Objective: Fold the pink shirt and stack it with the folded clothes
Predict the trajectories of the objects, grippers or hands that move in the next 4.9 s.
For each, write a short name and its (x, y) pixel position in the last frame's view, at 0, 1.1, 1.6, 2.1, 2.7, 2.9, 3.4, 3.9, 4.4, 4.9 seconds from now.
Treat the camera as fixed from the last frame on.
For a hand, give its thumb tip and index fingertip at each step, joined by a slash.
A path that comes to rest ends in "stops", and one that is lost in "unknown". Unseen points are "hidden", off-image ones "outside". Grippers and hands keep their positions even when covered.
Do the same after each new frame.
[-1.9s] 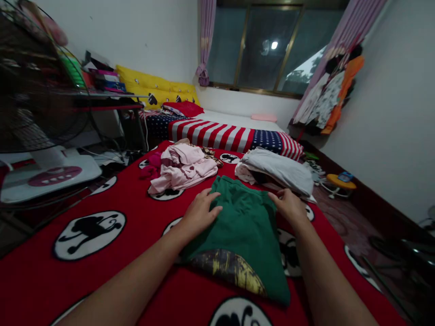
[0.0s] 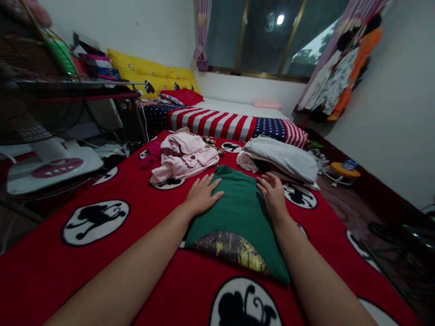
green printed T-shirt: (237, 222) hidden (284, 126) (284, 154) stops
light pink shirt: (185, 158) (185, 158) (185, 158) (185, 158) (185, 158) (185, 158) (191, 155) (213, 172) (220, 192) (234, 207)
left hand: (224, 193)/(221, 179) (213, 181)/(216, 175) (214, 186)/(218, 180) (213, 186)/(219, 182) (215, 189)/(220, 187) (200, 174)/(203, 162) (185, 166)/(184, 155) (244, 213)/(246, 213) (206, 178)/(202, 162) (224, 197)/(227, 189)

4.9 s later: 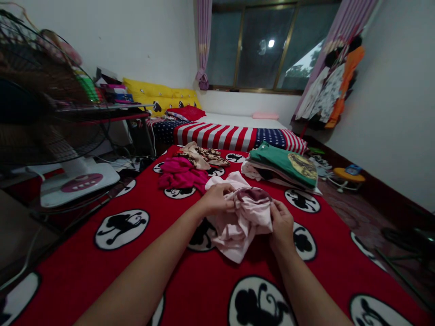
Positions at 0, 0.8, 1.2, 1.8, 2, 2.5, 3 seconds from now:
light pink shirt: (242, 213) (259, 212) (258, 213) stops
left hand: (233, 203)/(235, 196) (228, 204)/(228, 193) (187, 186)/(189, 182) (243, 211)/(237, 206) (236, 214)/(235, 200) (218, 180)/(219, 177) (245, 223)/(252, 210)
right hand: (270, 201)/(269, 201) (299, 205)/(303, 207) (298, 203)/(301, 204) (285, 204)/(293, 200) (275, 205)/(276, 199) (292, 198)/(291, 199) (276, 205)/(278, 194)

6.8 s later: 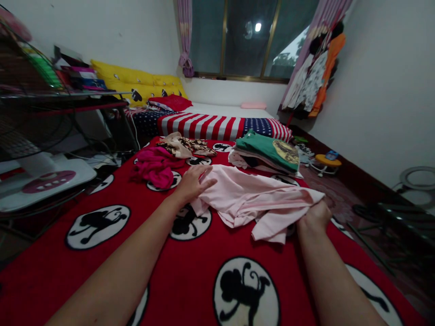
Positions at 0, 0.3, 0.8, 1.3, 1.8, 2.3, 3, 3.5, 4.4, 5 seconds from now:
light pink shirt: (251, 199) (246, 199) (245, 201) (240, 169) (243, 175) (243, 179) (232, 178) (239, 184) stops
left hand: (217, 181)/(214, 167) (218, 212)/(224, 180) (207, 169)/(211, 171) (178, 148)/(192, 148) (232, 195)/(229, 183) (236, 198)/(232, 192) (159, 134)/(163, 136) (192, 154)/(191, 150) (217, 188)/(213, 191) (208, 184)/(208, 174)
right hand: (320, 190)/(315, 194) (268, 189)/(283, 181) (277, 191)/(269, 193) (295, 180)/(292, 176) (242, 203)/(245, 187) (243, 207)/(238, 193) (322, 191)/(330, 189) unknown

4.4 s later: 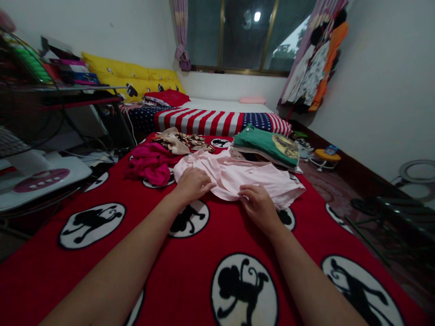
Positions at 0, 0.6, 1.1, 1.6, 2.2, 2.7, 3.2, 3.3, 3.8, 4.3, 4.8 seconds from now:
light pink shirt: (239, 179) (239, 180) (239, 180) (239, 179) (241, 192) stops
left hand: (215, 184)/(211, 187) (205, 181)/(206, 171) (212, 172)/(211, 170) (213, 174)/(213, 172) (198, 178)/(200, 164) (204, 180)/(206, 168) (206, 178)/(205, 177) stops
right hand: (242, 198)/(237, 196) (221, 215)/(219, 201) (222, 211)/(221, 193) (225, 203)/(222, 190) (204, 234)/(203, 240) (199, 240)/(199, 240) (223, 207)/(221, 210) stops

